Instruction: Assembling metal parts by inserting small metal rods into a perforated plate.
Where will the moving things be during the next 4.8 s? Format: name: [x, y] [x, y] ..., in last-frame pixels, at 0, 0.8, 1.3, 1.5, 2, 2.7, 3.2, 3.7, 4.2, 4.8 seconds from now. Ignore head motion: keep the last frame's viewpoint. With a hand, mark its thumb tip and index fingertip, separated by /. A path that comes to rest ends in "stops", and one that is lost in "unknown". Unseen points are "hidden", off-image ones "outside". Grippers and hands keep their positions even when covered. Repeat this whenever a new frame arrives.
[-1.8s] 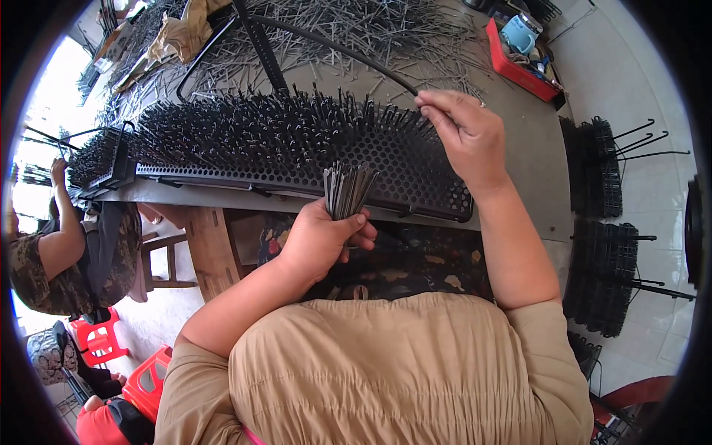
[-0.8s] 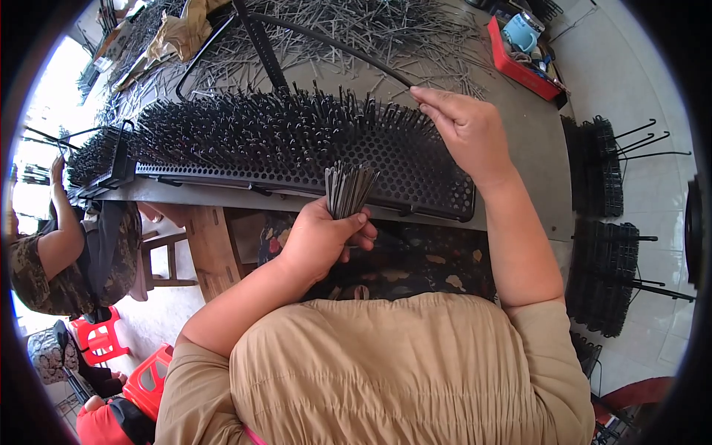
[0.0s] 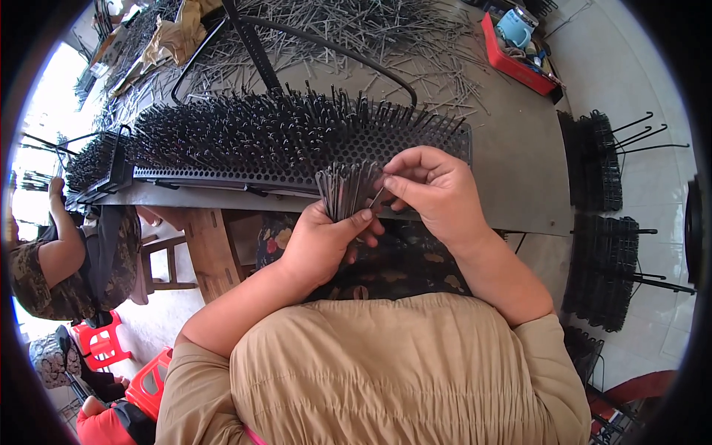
bundle of thin metal rods: [346, 194] [355, 197] [353, 196] [352, 196] [353, 195] [351, 193] [350, 194] [350, 194] [350, 194] [360, 199]
few thin metal rods: [377, 197] [390, 198] [456, 122] [445, 123] [429, 119] [441, 112] [442, 115] [445, 119] hidden hidden
right hand: [387, 179]/[385, 163] [416, 160]/[415, 147] [483, 116]/[483, 107] [470, 118]/[466, 112] [443, 114]/[435, 105] [454, 96]/[448, 87] [454, 98]/[449, 88] [466, 106]/[462, 99] [444, 101]/[436, 87] [397, 187]/[394, 176]

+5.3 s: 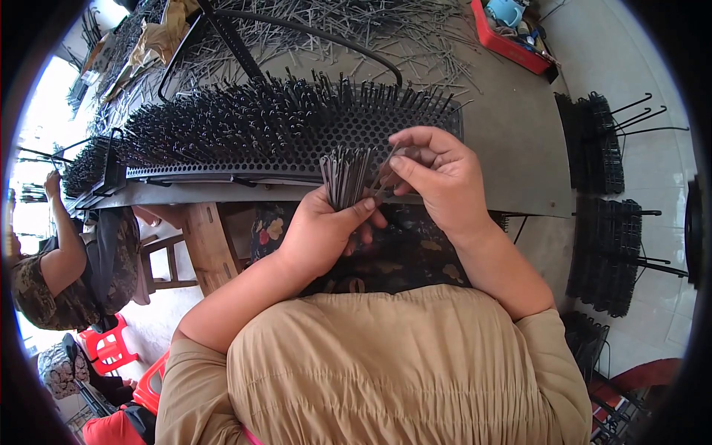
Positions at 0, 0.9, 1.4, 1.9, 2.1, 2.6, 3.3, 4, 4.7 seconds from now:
bundle of thin metal rods: [346, 182] [342, 181] [342, 179] [341, 179] [342, 179] [342, 178] [341, 178] [340, 176] [348, 208]
few thin metal rods: [383, 170] [477, 104] [478, 106] [478, 107] [476, 109] [468, 108] [451, 105] hidden hidden
right hand: [395, 158]/[392, 142] [503, 91]/[502, 80] [509, 101]/[505, 91] [511, 104]/[510, 97] [508, 107]/[507, 99] [502, 102]/[500, 94] [474, 95]/[470, 82] [462, 104]/[458, 89] [381, 180]/[377, 160]

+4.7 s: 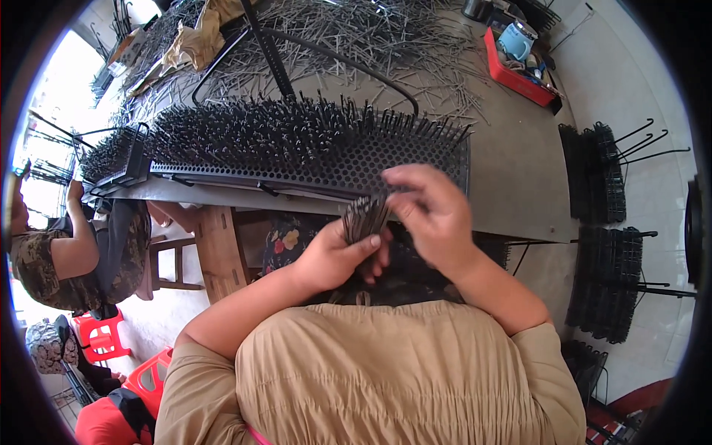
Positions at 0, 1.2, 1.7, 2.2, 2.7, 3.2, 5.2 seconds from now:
bundle of thin metal rods: [363, 221] [344, 199] [342, 198] [339, 196] [344, 199] [342, 199] [349, 197]
left hand: [379, 239]/[386, 240] [359, 212]/[365, 215] [356, 212]/[360, 215] [353, 211]/[359, 213] [359, 214]/[365, 209] [359, 214]/[366, 214] [360, 208]/[370, 210]
right hand: [396, 196]/[394, 179] [381, 168]/[379, 162] [402, 94]/[405, 91] [378, 150]/[379, 141] [418, 102]/[426, 97] [370, 179]/[372, 168] [419, 119]/[403, 100]

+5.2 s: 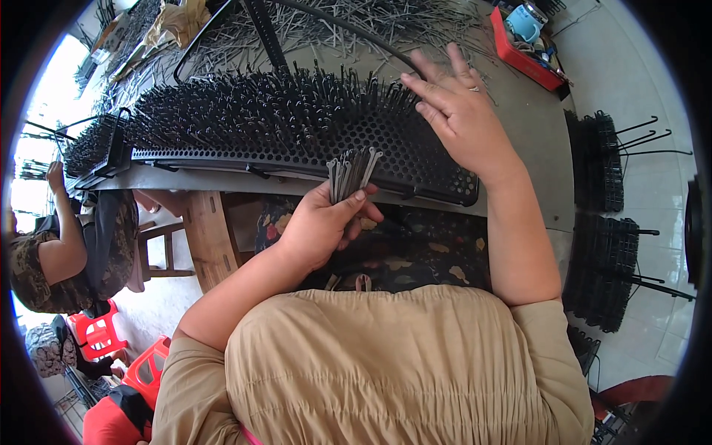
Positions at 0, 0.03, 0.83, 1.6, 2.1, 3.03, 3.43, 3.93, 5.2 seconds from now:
few thin metal rods: hidden hidden hidden [383, 177] [387, 181] [429, 101] hidden hidden hidden
left hand: [362, 192]/[372, 194] [362, 193]/[372, 194] [376, 207]/[385, 206] [367, 204]/[373, 205] [366, 204]/[375, 206] [371, 202]/[378, 198] [379, 204]/[388, 194] [369, 202]/[380, 195] unknown
right hand: [430, 96]/[413, 75] [432, 95]/[415, 73] [397, 174]/[395, 164] [443, 88]/[449, 78] [407, 174]/[396, 147] [449, 94]/[451, 90] [410, 157]/[408, 135] [476, 111]/[475, 104] [470, 105]/[474, 100]

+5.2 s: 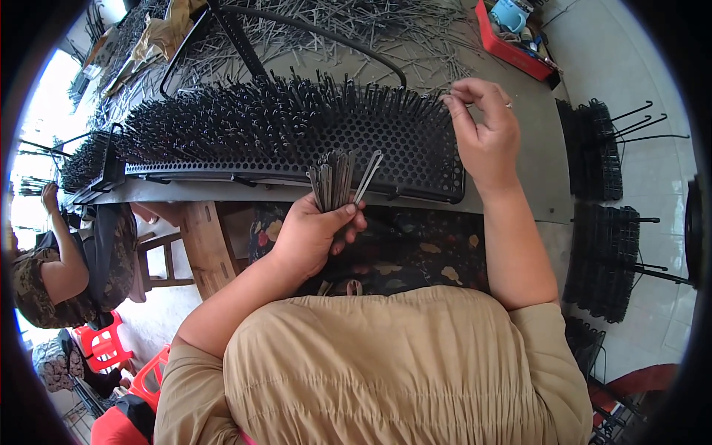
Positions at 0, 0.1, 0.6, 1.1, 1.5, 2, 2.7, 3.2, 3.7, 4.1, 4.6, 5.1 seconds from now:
bundle of thin metal rods: [334, 186] [334, 186] [348, 187] [345, 187] [342, 186] [341, 186] [339, 184] [353, 190] stops
few thin metal rods: hidden [370, 177] [395, 179] [468, 108] [468, 113] [450, 113] hidden hidden hidden hidden hidden hidden
few thin metal rods: hidden hidden hidden hidden hidden hidden hidden hidden [397, 185] [475, 111] [457, 112] hidden
right hand: [451, 99]/[455, 95] [448, 96]/[451, 92] [410, 154]/[411, 134] [487, 104]/[495, 96] [490, 107]/[496, 98] [470, 104]/[474, 96] [458, 96]/[454, 82] [396, 177]/[390, 157] [422, 155]/[418, 146] [493, 105]/[510, 97] [473, 107]/[479, 101] [417, 169]/[418, 155]

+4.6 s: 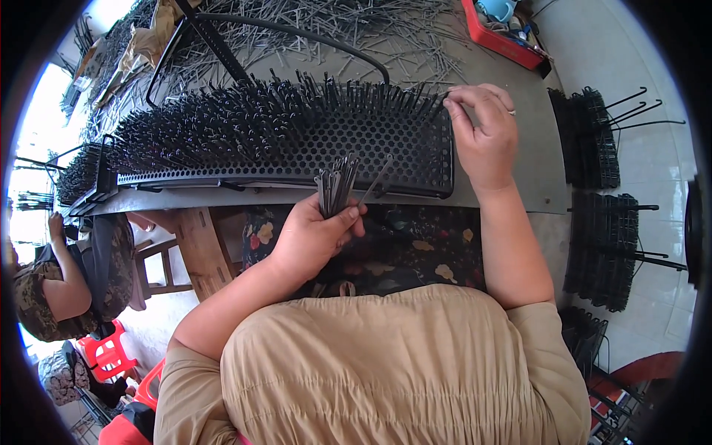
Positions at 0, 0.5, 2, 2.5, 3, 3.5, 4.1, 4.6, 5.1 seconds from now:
bundle of thin metal rods: [335, 190] [338, 194] [321, 185] [322, 185] [324, 187] [318, 193] [320, 185] [318, 185] [310, 195]
single thin metal rod: hidden hidden [477, 108] [461, 141] [461, 141] [471, 162] [482, 188] [410, 120] [349, 81]
left hand: [356, 210]/[360, 209] [359, 211]/[367, 210] [345, 204]/[351, 202] [345, 205]/[350, 205] [347, 207]/[351, 206] [341, 213]/[344, 209] [345, 206]/[349, 204] [332, 201]/[347, 195] [324, 207]/[338, 200]
right hand: [458, 98]/[464, 92] [402, 165]/[402, 151] [484, 94]/[492, 70] [468, 98]/[474, 86] [479, 124]/[485, 126] [479, 159]/[478, 150] [466, 210]/[468, 198] [426, 114]/[448, 81] [349, 88]/[354, 66]

